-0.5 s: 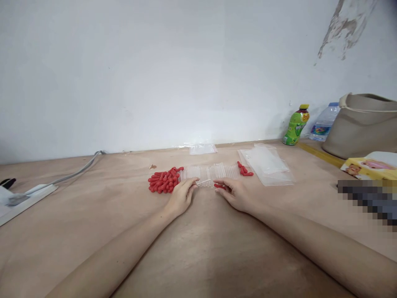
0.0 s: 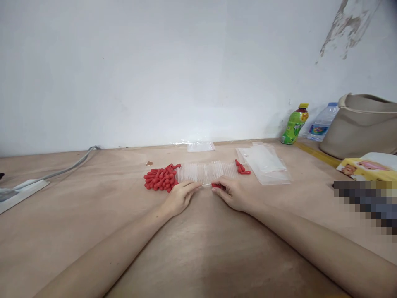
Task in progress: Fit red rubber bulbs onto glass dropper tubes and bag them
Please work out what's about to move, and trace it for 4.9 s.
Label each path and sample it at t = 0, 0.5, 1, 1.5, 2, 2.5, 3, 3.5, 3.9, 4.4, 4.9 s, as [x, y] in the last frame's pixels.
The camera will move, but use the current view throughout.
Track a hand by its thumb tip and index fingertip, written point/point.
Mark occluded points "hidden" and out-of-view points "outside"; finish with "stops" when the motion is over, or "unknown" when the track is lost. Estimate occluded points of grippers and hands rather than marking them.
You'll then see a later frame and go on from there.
red rubber bulb: [216, 185] [217, 188] [216, 192] [220, 187] [222, 190] [220, 190] [229, 169] [234, 151] [233, 160] stops
red rubber bulb: [237, 162] [237, 162] [237, 162] [237, 162] [237, 162] [237, 162] hidden hidden hidden hidden [239, 148]
clear glass dropper tube: [203, 185] [205, 189] [205, 192] [208, 189] [208, 192] [208, 192] [210, 181] [236, 165] [235, 171] stops
left hand: [195, 189]/[204, 185] [194, 193]/[207, 186] [192, 193]/[207, 190] [198, 192]/[202, 189] [200, 194]/[201, 195] [201, 194]/[201, 196] [205, 195]/[207, 188] [202, 194]/[206, 190] [200, 188]/[201, 187] [209, 168]/[201, 169] [205, 166]/[202, 166]
right hand: [214, 189]/[213, 189] [214, 191]/[212, 193] [214, 195]/[212, 196] [217, 190]/[214, 189] [217, 194]/[216, 194] [214, 195]/[214, 195] [224, 171]/[225, 166] [232, 155]/[234, 153] [237, 159]/[241, 162] [235, 159]/[241, 167] [240, 149]/[240, 153]

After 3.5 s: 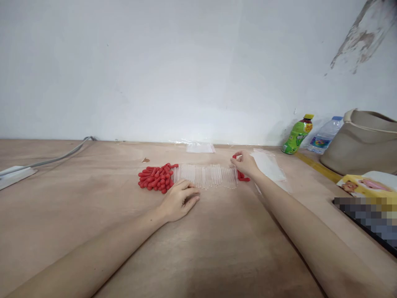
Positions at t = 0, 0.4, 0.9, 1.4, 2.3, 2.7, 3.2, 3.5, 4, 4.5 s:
red rubber bulb: [235, 156] [233, 166] stops
red rubber bulb: hidden hidden hidden [240, 153] [213, 190] [213, 192] [213, 197] [215, 191] [215, 195] [214, 191]
clear glass dropper tube: hidden hidden hidden [206, 164] [201, 188] [201, 191] [202, 195] [203, 191] stops
left hand: [197, 198]/[202, 194] [196, 192]/[197, 191] [207, 171]/[199, 171] [203, 169]/[200, 169] [195, 190]/[200, 189] [195, 195]/[203, 191] [193, 197]/[204, 194] [197, 194]/[204, 190] stops
right hand: [232, 160]/[234, 158] [236, 165]/[241, 168] [234, 164]/[239, 173] [240, 155]/[240, 159] [216, 192]/[210, 191] [212, 194]/[208, 193] [214, 198]/[209, 198] [214, 192]/[212, 193] [212, 198]/[210, 198] [212, 194]/[210, 192]

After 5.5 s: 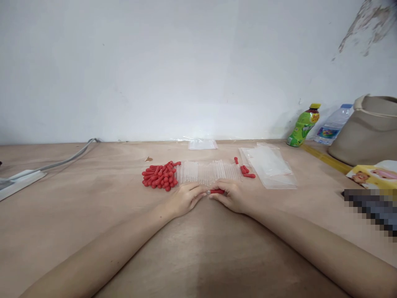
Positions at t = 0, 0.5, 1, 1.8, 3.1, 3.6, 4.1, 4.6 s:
red rubber bulb: [215, 191] [233, 156] [238, 156] [238, 161] stops
red rubber bulb: [245, 170] hidden hidden hidden [218, 183] [216, 190] [216, 193] [215, 197]
clear glass dropper tube: [205, 192] [229, 168] [238, 169] [241, 173] stops
left hand: [205, 195]/[209, 191] [203, 191]/[206, 181] [202, 192]/[207, 189] [214, 171]/[210, 171] [192, 193]/[198, 190] [196, 194]/[202, 188] [197, 197]/[204, 191] [197, 199]/[203, 195]
right hand: [212, 196]/[210, 195] [233, 151]/[234, 148] [236, 157]/[238, 154] [248, 162]/[251, 163] [219, 185]/[215, 184] [215, 194]/[209, 189] [216, 195]/[211, 194] [215, 201]/[213, 199]

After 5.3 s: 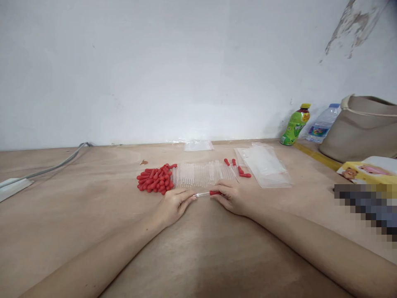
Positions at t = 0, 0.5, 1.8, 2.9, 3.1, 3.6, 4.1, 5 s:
red rubber bulb: [215, 193] [213, 196] [235, 162] stops
red rubber bulb: [241, 171] [241, 171] [241, 171] [224, 158] [218, 173] [213, 189] [213, 191] [214, 197]
clear glass dropper tube: [202, 195] [201, 197] [239, 173] stops
clear glass dropper tube: hidden hidden hidden [210, 160] [200, 184] [201, 189] [202, 192] [204, 195]
left hand: [194, 198]/[199, 195] [195, 201]/[200, 197] [198, 191]/[200, 187] [205, 166]/[203, 166] [194, 185]/[196, 184] [190, 194]/[199, 187] [189, 195]/[202, 190] [196, 199]/[204, 195]
right hand: [215, 195]/[209, 194] [211, 200]/[206, 198] [239, 166]/[245, 169] [223, 160]/[224, 159] [217, 176]/[214, 173] [214, 192]/[209, 190] [214, 193]/[208, 192] [213, 199]/[209, 198]

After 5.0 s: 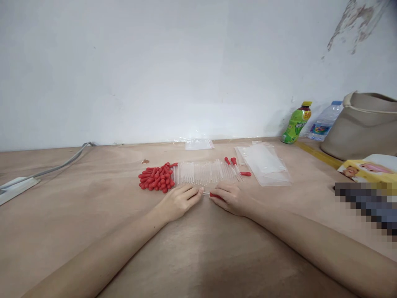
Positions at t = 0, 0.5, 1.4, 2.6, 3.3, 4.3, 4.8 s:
red rubber bulb: [214, 195] [215, 188] [213, 192] [213, 192] [238, 152] [236, 161] [236, 161]
red rubber bulb: [246, 174] [246, 174] [246, 174] [246, 174] [246, 174] [245, 165] [232, 179]
clear glass dropper tube: [204, 193] [202, 190] [202, 193] [201, 193] [239, 166] [240, 171] [240, 171]
left hand: [197, 197]/[205, 193] [196, 192]/[200, 188] [198, 196]/[203, 192] [198, 197]/[202, 194] [200, 198]/[205, 192] [203, 184]/[201, 182] [225, 168]/[218, 166]
right hand: [213, 197]/[210, 196] [214, 191]/[210, 190] [211, 195]/[209, 194] [212, 196]/[209, 194] [234, 149]/[234, 149] [247, 169]/[248, 169] [232, 182]/[231, 179]

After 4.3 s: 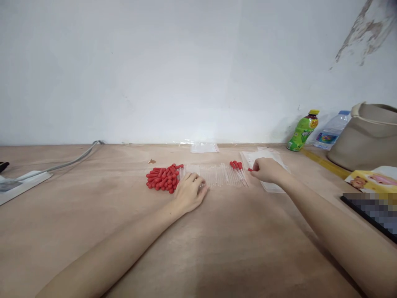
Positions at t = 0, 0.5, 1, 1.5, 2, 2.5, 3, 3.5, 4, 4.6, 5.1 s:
red rubber bulb: [251, 170] [238, 183] [239, 183] [223, 188] [222, 192] [222, 196] [223, 196] [223, 198] [221, 199] [227, 186] [237, 157]
clear glass dropper tube: hidden hidden hidden [205, 190] [208, 192] [209, 196] [210, 195] [209, 198] [208, 200] [213, 194] [239, 172]
left hand: [208, 187]/[206, 185] [230, 172]/[223, 170] [227, 169]/[221, 169] [194, 195]/[201, 189] [197, 196]/[206, 191] [196, 198]/[208, 194] [199, 199]/[208, 194] [201, 201]/[207, 197] [202, 202]/[209, 198] stops
right hand: [252, 174]/[253, 174] [237, 186]/[236, 183] [237, 185]/[236, 183] [222, 192]/[219, 189] [221, 196]/[216, 192] [221, 199]/[218, 199] [221, 199]/[218, 198] [219, 201]/[217, 200] [217, 202]/[218, 203] [219, 189]/[217, 183] [234, 159]/[236, 159]

